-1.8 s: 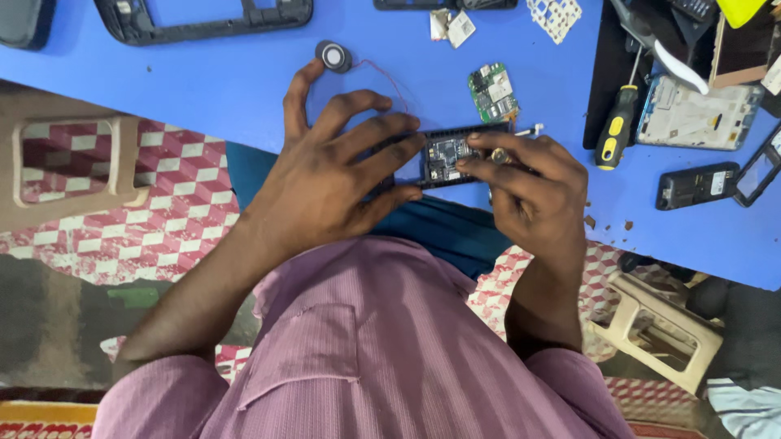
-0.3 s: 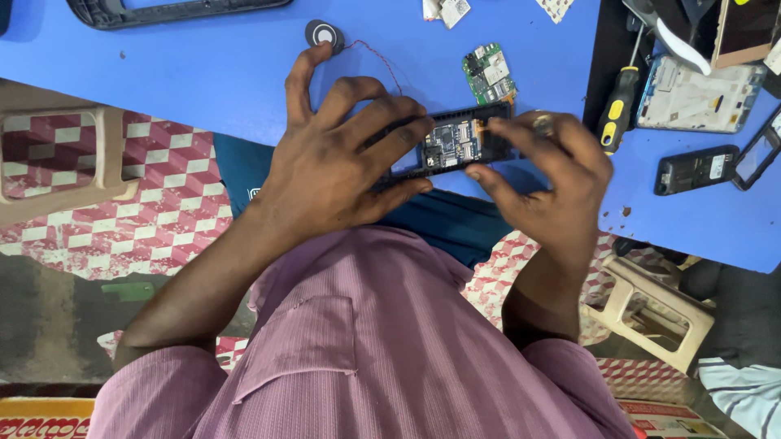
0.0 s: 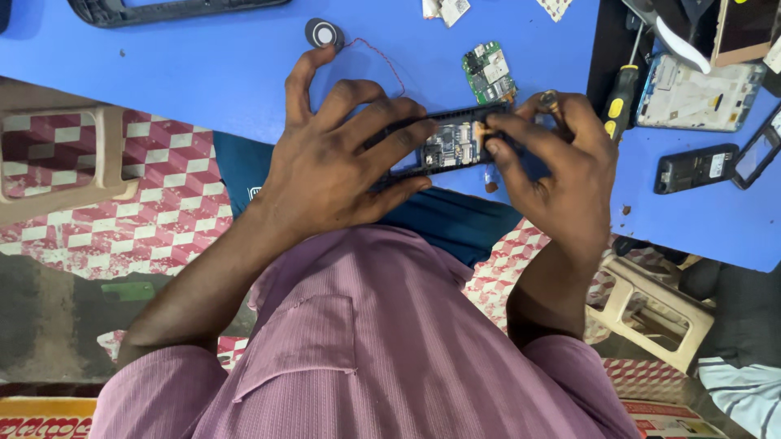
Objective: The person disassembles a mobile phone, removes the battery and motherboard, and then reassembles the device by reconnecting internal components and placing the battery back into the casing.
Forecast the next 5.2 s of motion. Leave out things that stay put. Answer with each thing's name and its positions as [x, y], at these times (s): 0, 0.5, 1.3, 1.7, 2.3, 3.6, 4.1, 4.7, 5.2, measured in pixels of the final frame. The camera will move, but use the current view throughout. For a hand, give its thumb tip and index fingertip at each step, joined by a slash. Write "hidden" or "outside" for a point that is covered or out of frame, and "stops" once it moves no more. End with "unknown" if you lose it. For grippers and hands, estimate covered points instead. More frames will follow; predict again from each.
black phone housing: [439, 143] [439, 143] [439, 141] [441, 141] [433, 143] [400, 135] [406, 140] [439, 151] [436, 155]
blue circuit board with ribbon cable: [451, 143] [451, 143] [450, 143] [454, 139] [553, 91] [575, 60] stops
green circuit board with white back: [489, 73] [489, 73] [489, 73] [489, 73] [489, 73] [492, 89] [520, 118] [476, 147] [454, 151]
small brass-capped screwdriver: [549, 102] [601, 96] [597, 101] [612, 94] hidden [561, 73] [620, 80] [545, 97] [503, 104]
left hand: [421, 184]/[422, 131] [421, 182]/[420, 148] [422, 178]/[413, 144] [420, 178]/[416, 139] [422, 177]/[408, 139] [382, 160]/[367, 128] [389, 166]/[375, 134] [419, 183]/[445, 120] [428, 185]/[453, 115]
right hand: [489, 142]/[496, 117] [514, 152]/[541, 109] [534, 131]/[547, 117] [537, 118]/[554, 106] [652, 88]/[672, 76] [487, 132]/[518, 96] [518, 146]/[558, 120] [485, 172]/[511, 126] [476, 166]/[480, 123]

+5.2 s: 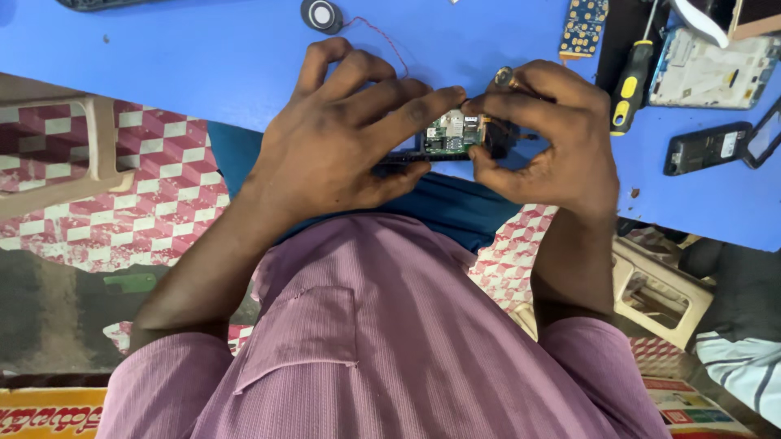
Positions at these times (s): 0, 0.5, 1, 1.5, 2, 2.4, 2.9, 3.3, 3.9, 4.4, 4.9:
small brass-capped screwdriver: [505, 80] [505, 80] [503, 86] [515, 71] [501, 79] [501, 76] [545, 73] [537, 65] [526, 73] [523, 83] [515, 102]
right hand: [476, 148]/[481, 101] [483, 150]/[486, 103] [475, 151]/[482, 103] [478, 151]/[487, 101] [467, 163]/[483, 102] [464, 162]/[473, 107] [480, 161]/[508, 98] [480, 155]/[508, 103] [472, 157]/[493, 94] [467, 150]/[485, 107] [473, 149]/[481, 127]

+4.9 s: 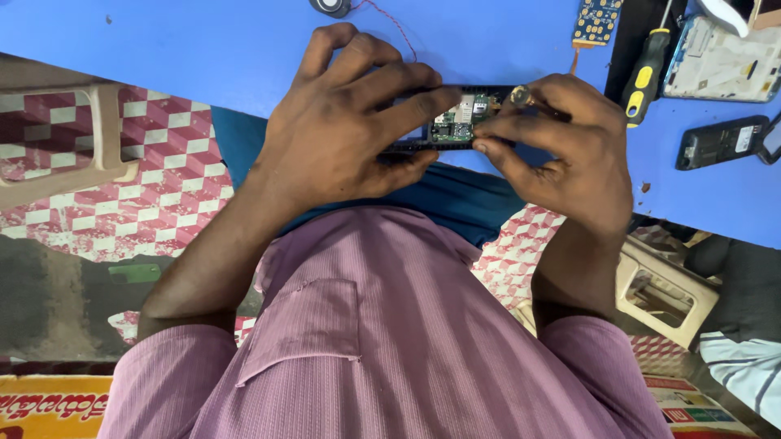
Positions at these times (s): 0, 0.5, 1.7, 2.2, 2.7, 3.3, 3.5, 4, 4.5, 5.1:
black phone housing: [439, 122] [443, 121] [438, 121] [443, 128] [450, 113] [470, 56] [478, 48] [471, 45] [477, 53] [476, 51]
green circuit board with white back: [461, 117] [463, 118] [461, 122] [477, 112] [495, 115] [546, 148] [513, 150] [480, 123] [465, 114] [443, 103]
small brass-capped screwdriver: [521, 96] [523, 117] [528, 80] [575, 57] [633, 94] [733, 139] [680, 139] [618, 108] [587, 97] [559, 100]
left hand: [423, 157]/[444, 97] [422, 155]/[428, 111] [422, 153]/[452, 84] [427, 161]/[460, 86] [435, 149]/[441, 68] [388, 69]/[416, 52] [392, 78]/[418, 49] [400, 81]/[421, 40] [404, 92]/[424, 33] [404, 91]/[437, 31]
right hand: [478, 145]/[486, 122] [467, 157]/[485, 123] [471, 156]/[498, 94] [485, 140]/[523, 87] [498, 149]/[549, 104] [520, 190]/[607, 140] [500, 188]/[573, 137] [468, 159]/[530, 113] [460, 151]/[517, 100] [434, 139]/[493, 90]

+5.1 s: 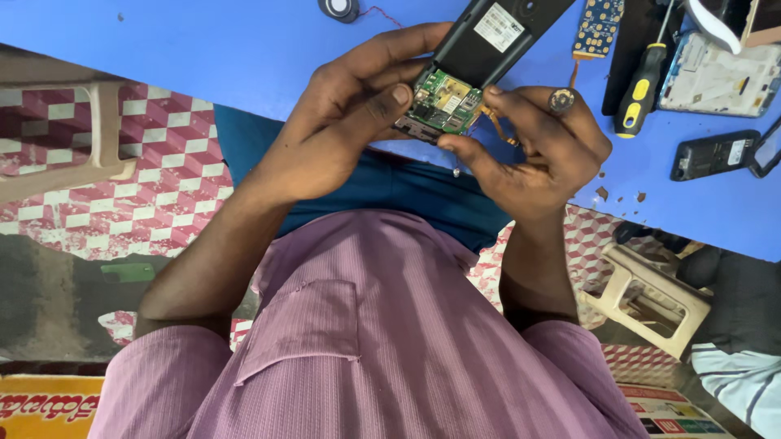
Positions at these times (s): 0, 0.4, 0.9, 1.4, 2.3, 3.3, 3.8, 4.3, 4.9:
black phone housing: [481, 51] [457, 41] [475, 34] [494, 85] [479, 104] [501, 96] [503, 96] [508, 93] [501, 98]
green circuit board with white back: [445, 102] [473, 124] [537, 122] [599, 145] [547, 137] [520, 125] [506, 115] [499, 112] [546, 93]
small brass-capped screwdriver: [561, 101] [603, 117] [688, 132] [762, 162] [679, 148] [640, 127] [623, 122] [567, 165] [595, 128]
small round speaker with red wire: [338, 6] [338, 6] [338, 6] [338, 6] [332, 5] [369, 27] stops
left hand: [409, 90]/[442, 30] [388, 70]/[415, 11] [393, 80]/[409, 20] [426, 133]/[458, 107] [437, 150]/[425, 70] [467, 157]/[440, 75] [462, 153]/[442, 79] [462, 150]/[441, 73] [461, 147]/[433, 78]
right hand: [436, 139]/[496, 91] [465, 145]/[520, 114] [520, 152]/[594, 118] [574, 171]/[654, 139] [533, 163]/[595, 136] [509, 148]/[567, 123] [503, 138]/[549, 123] [512, 131]/[513, 138] [557, 121]/[584, 108]

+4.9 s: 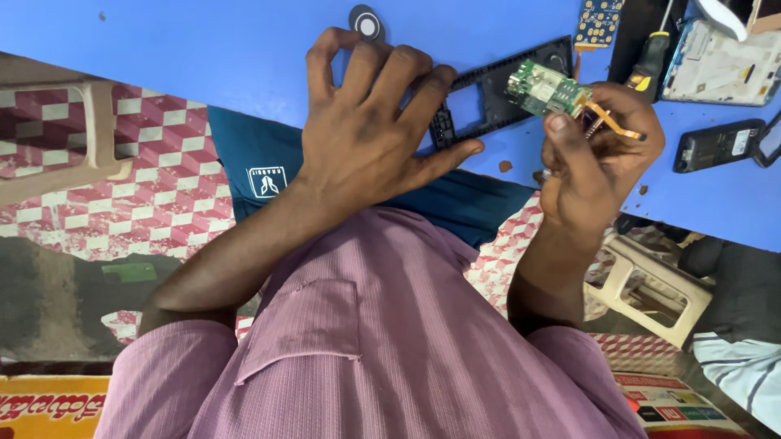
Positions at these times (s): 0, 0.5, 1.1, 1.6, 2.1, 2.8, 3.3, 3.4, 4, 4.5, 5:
black phone housing: [500, 95] [502, 92] [502, 96] [506, 106] [505, 118] [505, 122] [506, 123] [505, 123] [508, 123] stops
green circuit board with white back: [545, 90] [557, 81] [511, 115] [516, 117] [519, 99] [501, 111] [490, 121] [490, 121] [491, 122] [488, 116] [487, 117]
small brass-capped screwdriver: [594, 124] [607, 104] [604, 72] [608, 66] [582, 102] [618, 74] [573, 95] [568, 98] [574, 94] [565, 74] [553, 71]
left hand: [461, 145]/[432, 75] [462, 147]/[432, 76] [462, 154]/[435, 77] [455, 154]/[446, 78] [450, 144]/[454, 70] [446, 145]/[456, 73] [444, 146]/[457, 69] [444, 147]/[457, 69] [448, 156]/[469, 77] [453, 155]/[467, 80] [451, 154]/[465, 83]
right hand: [556, 118]/[583, 104] [581, 103]/[603, 90] [548, 127]/[568, 110] [538, 120]/[560, 103] [542, 100]/[568, 82] [531, 128]/[536, 126] [524, 145]/[512, 132] [523, 151]/[511, 129] [497, 156]/[514, 127] [497, 152]/[501, 118] [500, 148]/[496, 122]

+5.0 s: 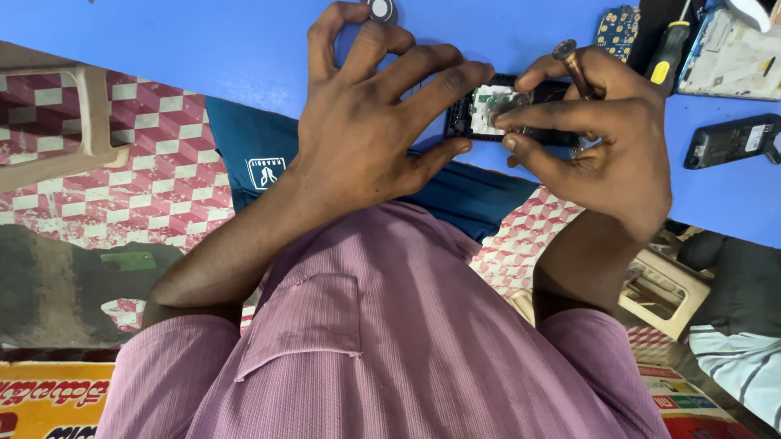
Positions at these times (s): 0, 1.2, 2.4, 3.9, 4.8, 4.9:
black phone housing: [522, 110] [529, 105] [542, 117] [539, 125] [512, 140] [514, 146]
green circuit board with white back: [498, 110] [498, 105] [500, 101] [483, 98] hidden hidden
small brass-capped screwdriver: [570, 61] [566, 58] [601, 28] [632, 47] [574, 81] [578, 85]
left hand: [460, 148]/[476, 74] [455, 144]/[472, 97] [492, 127]/[461, 102] [446, 94]/[463, 56] [448, 171]/[465, 111] [450, 191]/[472, 125]
right hand: [511, 142]/[508, 114] [506, 143]/[500, 102] [539, 112]/[551, 88] [566, 185]/[554, 91] [532, 164]/[521, 129] [536, 169]/[524, 132]

